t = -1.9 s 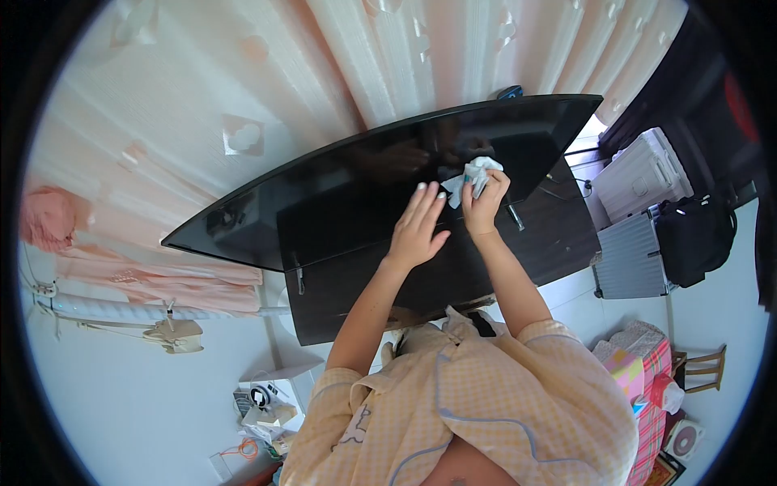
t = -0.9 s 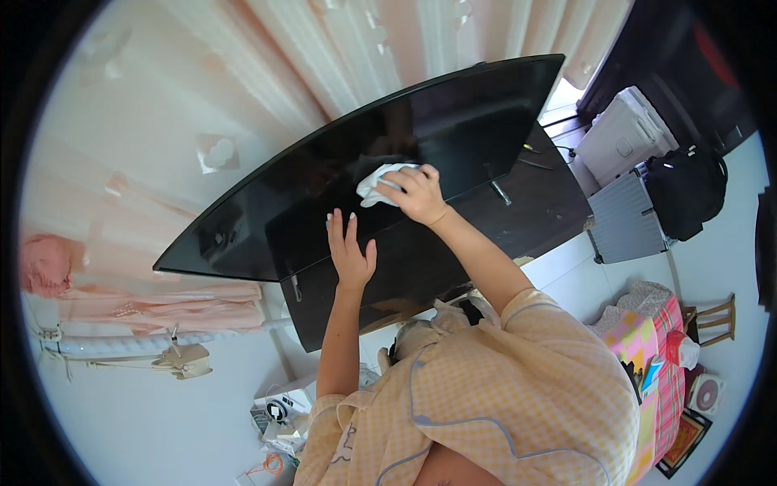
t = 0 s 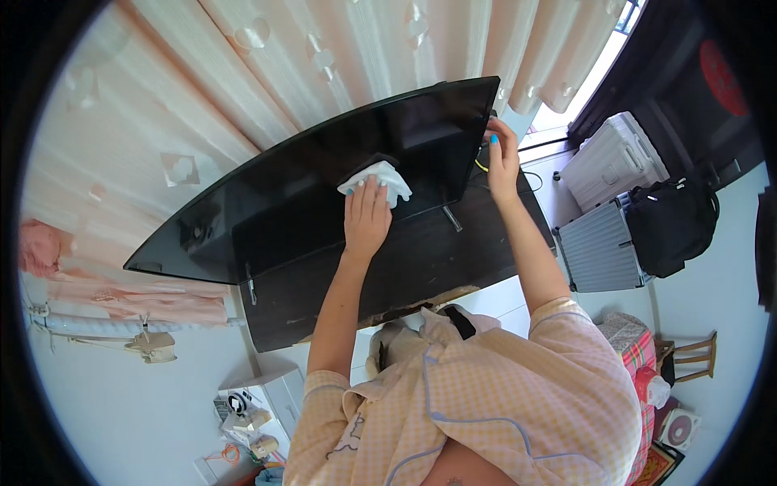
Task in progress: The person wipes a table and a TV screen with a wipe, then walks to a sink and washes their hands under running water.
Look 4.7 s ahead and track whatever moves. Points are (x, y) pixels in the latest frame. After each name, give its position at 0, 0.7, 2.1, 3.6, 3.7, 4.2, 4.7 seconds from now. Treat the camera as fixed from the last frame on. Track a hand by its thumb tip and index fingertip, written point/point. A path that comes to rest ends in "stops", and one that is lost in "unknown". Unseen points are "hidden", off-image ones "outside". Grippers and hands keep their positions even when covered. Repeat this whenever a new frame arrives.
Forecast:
white wipe: (378, 181) (429, 144) (339, 211) (420, 204) (438, 185) (446, 198) (403, 203)
left hand: (384, 201)/(381, 183) (426, 165)/(438, 141) (361, 211)/(337, 206) (441, 191)/(419, 194) (471, 170)/(444, 171) (464, 179)/(440, 190) (420, 184)/(396, 197)
right hand: (492, 138)/(495, 120) (486, 122)/(474, 124) stops

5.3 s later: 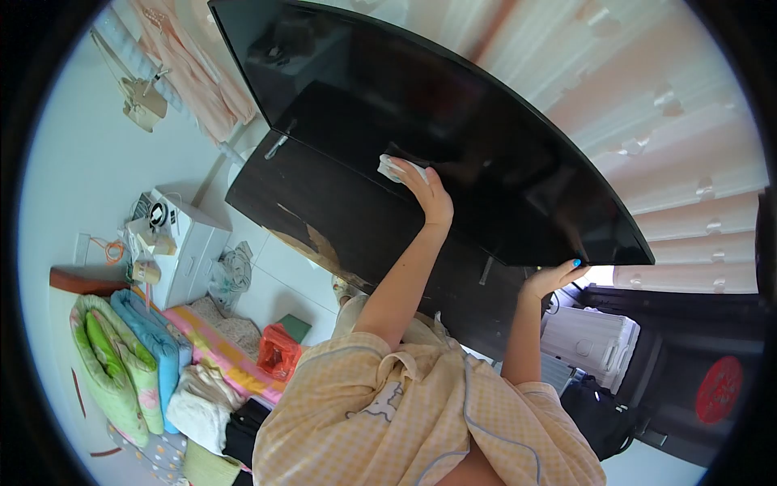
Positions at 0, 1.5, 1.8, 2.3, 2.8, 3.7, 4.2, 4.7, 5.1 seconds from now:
white wipe: (396, 169) (496, 210) (509, 249) (450, 207) (356, 157) (263, 117) (311, 141) (408, 194) (471, 236)
left hand: (429, 166)/(393, 156) (509, 248)/(514, 219) (501, 266)/(524, 259) (435, 221)/(456, 217) (336, 168)/(354, 161) (280, 119)/(268, 119) (312, 134)/(311, 133) (413, 194)/(409, 189) (477, 235)/(472, 235)
right hand: (577, 261)/(586, 262) (548, 273)/(570, 264) (538, 279)/(567, 264) (498, 267)/(528, 252) (487, 246)/(522, 245) (452, 229)/(487, 224) (455, 245)/(484, 229) (485, 276)/(497, 255) (496, 296)/(500, 277)

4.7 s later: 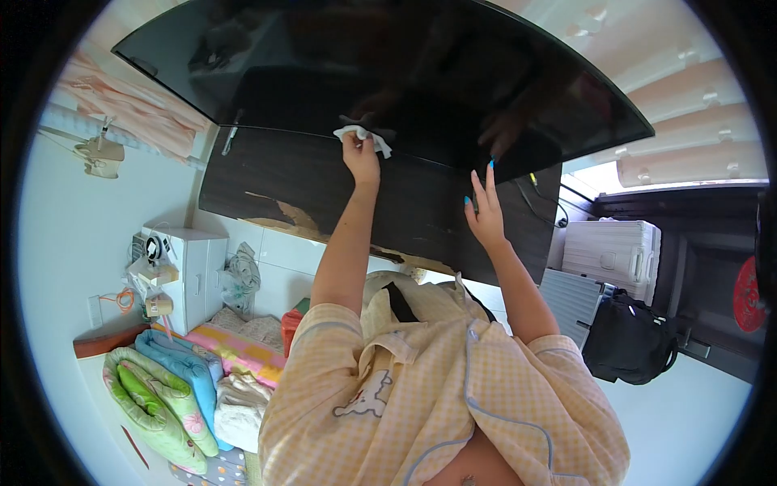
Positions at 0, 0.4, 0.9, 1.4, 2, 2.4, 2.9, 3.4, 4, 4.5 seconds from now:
white wipe: (363, 137) (446, 161) (474, 177) (402, 154) (311, 137) (262, 130) (206, 137) (244, 135) (335, 149) (428, 168)
left hand: (369, 136)/(363, 132) (452, 159)/(446, 160) (474, 171)/(470, 169) (380, 141)/(382, 140) (288, 131)/(294, 120) (240, 122)/(247, 112) (199, 131)/(199, 132) (246, 135)/(242, 131) (342, 150)/(336, 141) (433, 174)/(427, 162)
right hand: (471, 199)/(475, 173) (491, 219)/(488, 197) (490, 215)/(487, 192) (438, 198)/(429, 174) (373, 180)/(364, 159) (362, 180)/(352, 159) (367, 184)/(357, 165) (389, 196)/(380, 176) (452, 223)/(448, 205) (497, 247)/(496, 230)

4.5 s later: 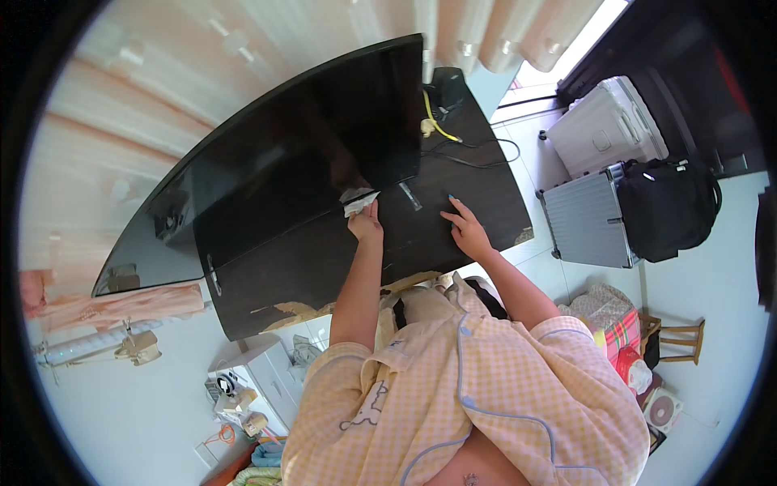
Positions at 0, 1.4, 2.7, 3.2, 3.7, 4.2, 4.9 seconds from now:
white wipe: (359, 203) (588, 204) (589, 58) (575, 4) outside outside outside
left hand: (365, 205)/(355, 198) (579, 200)/(578, 189) (581, 52)/(577, 49) outside outside outside outside
right hand: (456, 227)/(444, 214) (597, 219)/(600, 208) (602, 64)/(600, 64) (590, 17)/(590, 17) outside outside outside

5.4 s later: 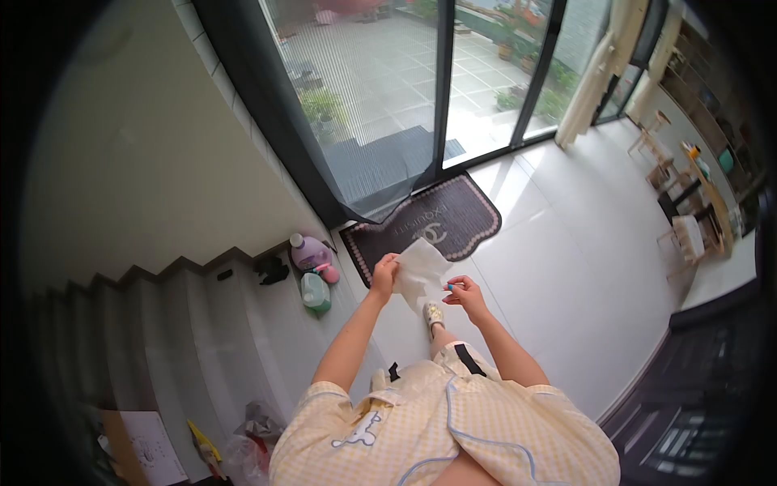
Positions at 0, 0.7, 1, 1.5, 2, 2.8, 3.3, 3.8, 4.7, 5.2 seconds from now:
white wipe: (420, 272) (284, 97) (305, 86) (298, 82) (308, 78) (335, 79) (381, 67) (394, 66) (323, 79) (259, 91)
dark-framed sliding glass door: (364, 103) (364, 103) (364, 103) (324, 33) (334, 30) (386, 23) (436, 21) (448, 18) (394, 17) hidden
grey striped mesh door curtain: (368, 115) (368, 115) (368, 115) (313, 17) (324, 13) (388, 7) (448, 16) (449, 12) hidden hidden
blue mesh door curtain: hidden hidden hidden hidden (238, 96) (238, 96) (238, 96) (238, 96) (238, 96) (217, 87)
left hand: (396, 261)/(403, 259) (272, 96)/(260, 93) (285, 89)/(270, 87) (287, 77)/(271, 74) (294, 71)/(272, 67) (340, 61)/(332, 56) (391, 45)/(388, 43) (402, 44)/(403, 44) (319, 72)/(319, 74) (216, 95)/(213, 103)
right hand: (452, 286)/(449, 283) (275, 97)/(267, 91) (266, 80)/(254, 73) (282, 69)/(274, 65) (285, 72)/(275, 64) (346, 43)/(338, 41) (388, 36)/(389, 30) (386, 25)/(386, 22) (318, 75)/(318, 76) (258, 86)/(258, 90)

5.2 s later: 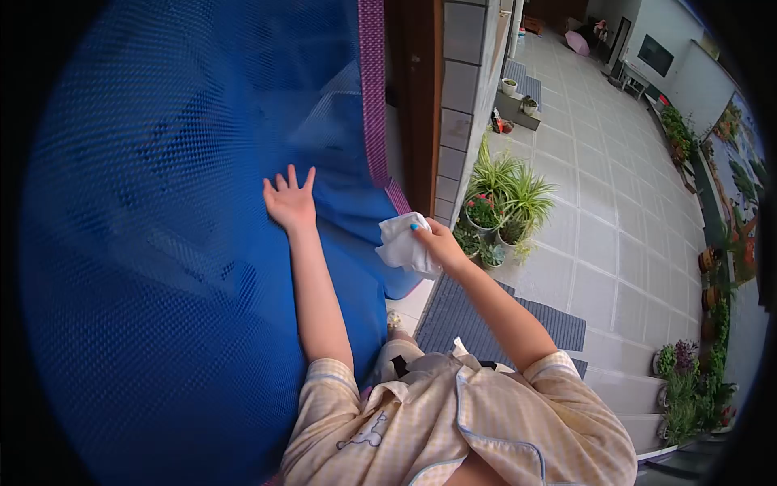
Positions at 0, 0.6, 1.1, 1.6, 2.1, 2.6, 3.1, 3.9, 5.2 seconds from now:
white wipe: (407, 243) (311, 145) (326, 125) (341, 127) (351, 123) (357, 140) (355, 141) (353, 143) (357, 131)
blue mesh door curtain: (218, 243) (211, 191) (221, 182) (244, 163) stops
left hand: (263, 180)/(266, 178) (147, 192)/(148, 191) (327, 126)/(331, 132) (342, 123)/(348, 126) (353, 120)/(358, 125) (359, 131)/(363, 136) (368, 141)/(369, 145) (355, 127)/(359, 130) (349, 123)/(357, 122)
right hand: (413, 227)/(409, 228) (320, 136)/(317, 137) (333, 122)/(336, 118) (339, 105)/(343, 99) (338, 110)/(340, 106) (361, 140)/(366, 146) (359, 140)/(363, 144) (361, 147)/(362, 150) (370, 141)/(368, 142)

